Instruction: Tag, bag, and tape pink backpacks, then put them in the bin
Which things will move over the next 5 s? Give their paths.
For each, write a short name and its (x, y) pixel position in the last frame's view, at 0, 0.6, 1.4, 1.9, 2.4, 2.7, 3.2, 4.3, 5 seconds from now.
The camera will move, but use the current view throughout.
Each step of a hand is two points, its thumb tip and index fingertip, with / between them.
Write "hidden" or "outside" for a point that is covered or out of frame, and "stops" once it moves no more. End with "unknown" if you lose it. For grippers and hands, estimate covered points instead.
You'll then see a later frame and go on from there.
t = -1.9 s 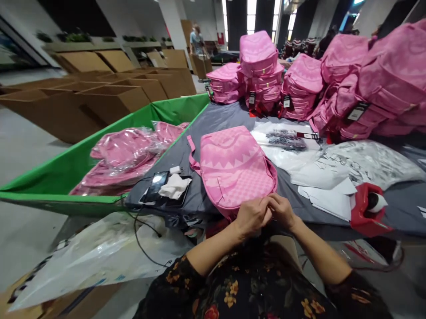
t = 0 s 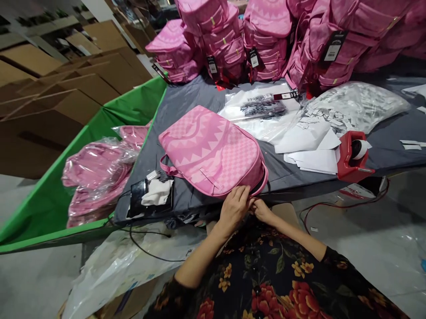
pink patterned backpack: (212, 152) (207, 153) (207, 155) (206, 159) (198, 156) (195, 154) stops
small translucent white wrapper: hidden hidden hidden hidden hidden hidden (309, 153) (324, 150) (307, 208)
left hand: (253, 194)/(253, 185) (242, 191)/(235, 188) (252, 194)/(248, 199) (222, 190)/(235, 192) (208, 193)/(216, 192) (226, 217)/(230, 224) (274, 213)/(272, 217) (304, 190)/(304, 174) (304, 204)/(300, 182)
right hand: (244, 200)/(244, 205) (247, 198)/(243, 196) (253, 166)/(257, 171) (193, 216)/(196, 212) (312, 158)/(317, 160) (315, 155)/(316, 158) (316, 155)/(317, 160) (334, 138)/(331, 142) (288, 188)/(292, 190)

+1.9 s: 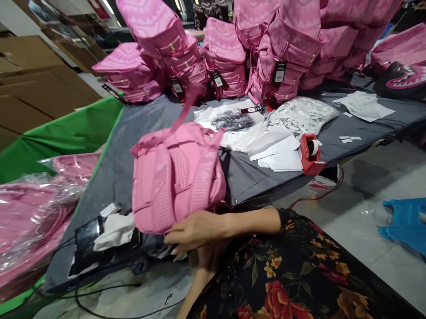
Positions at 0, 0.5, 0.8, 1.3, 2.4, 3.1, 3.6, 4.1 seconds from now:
pink patterned backpack: (177, 177) (167, 176) (163, 174) stops
small translucent white wrapper: hidden hidden hidden (277, 156) (288, 151) (283, 203) (245, 200) (253, 224)
left hand: (200, 206)/(214, 205) (184, 215)/(194, 211) (208, 235)/(214, 242) (256, 216)/(255, 221) (279, 189)/(277, 174) (280, 201)/(273, 182) (247, 208)/(242, 201) (222, 197)/(223, 195)
right hand: (168, 244)/(171, 238) (280, 159)/(285, 160) (283, 157)/(284, 159) (283, 156)/(285, 160) (293, 141)/(292, 144) (264, 189)/(268, 191) (245, 191)/(246, 191) (248, 215)/(255, 218)

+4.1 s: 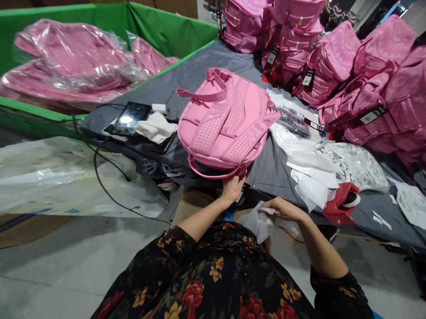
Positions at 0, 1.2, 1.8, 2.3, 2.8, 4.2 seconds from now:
small translucent white wrapper: (258, 221) (231, 179) (242, 183) (229, 184) (229, 180) (237, 196)
left hand: (245, 177)/(245, 176) (235, 190)/(236, 193) (229, 171)/(225, 173) (228, 171)/(226, 174) (231, 173)/(228, 172) (235, 173)/(237, 170)
right hand: (262, 210)/(261, 217) (232, 171)/(240, 175) (238, 165)/(242, 171) (230, 170)/(230, 173) (236, 181)/(229, 176) (233, 169)/(237, 175)

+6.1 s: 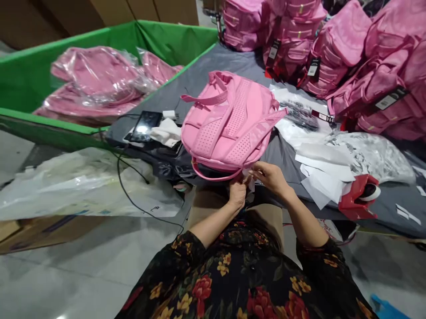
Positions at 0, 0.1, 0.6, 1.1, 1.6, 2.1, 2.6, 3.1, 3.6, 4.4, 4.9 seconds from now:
pink patterned backpack: (228, 124) (228, 124) (228, 124) (228, 124) (228, 124) (228, 124) (228, 124) (240, 148) (243, 159) (239, 164) (240, 167)
small translucent white wrapper: (249, 183) (250, 184) (251, 182) (249, 183) (249, 182) (248, 182) (249, 184) (270, 213) (270, 213) hidden hidden
left hand: (254, 174)/(251, 172) (254, 174)/(251, 171) (253, 173)/(252, 172) (254, 174)/(250, 171) (251, 174)/(249, 170) (250, 170)/(247, 170) (250, 169)/(247, 168) (223, 207)/(228, 210) (239, 98)/(230, 91) (197, 102)/(188, 101) (192, 88)/(191, 93)
right hand: (250, 172)/(255, 178) (249, 170)/(251, 175) (255, 168)/(257, 171) (250, 174)/(256, 178) (250, 171)/(252, 173) (251, 172)/(248, 172) (245, 169)/(252, 178) (265, 201)/(267, 204) (266, 166)/(263, 167) (217, 121)/(213, 119) (195, 101)/(203, 108)

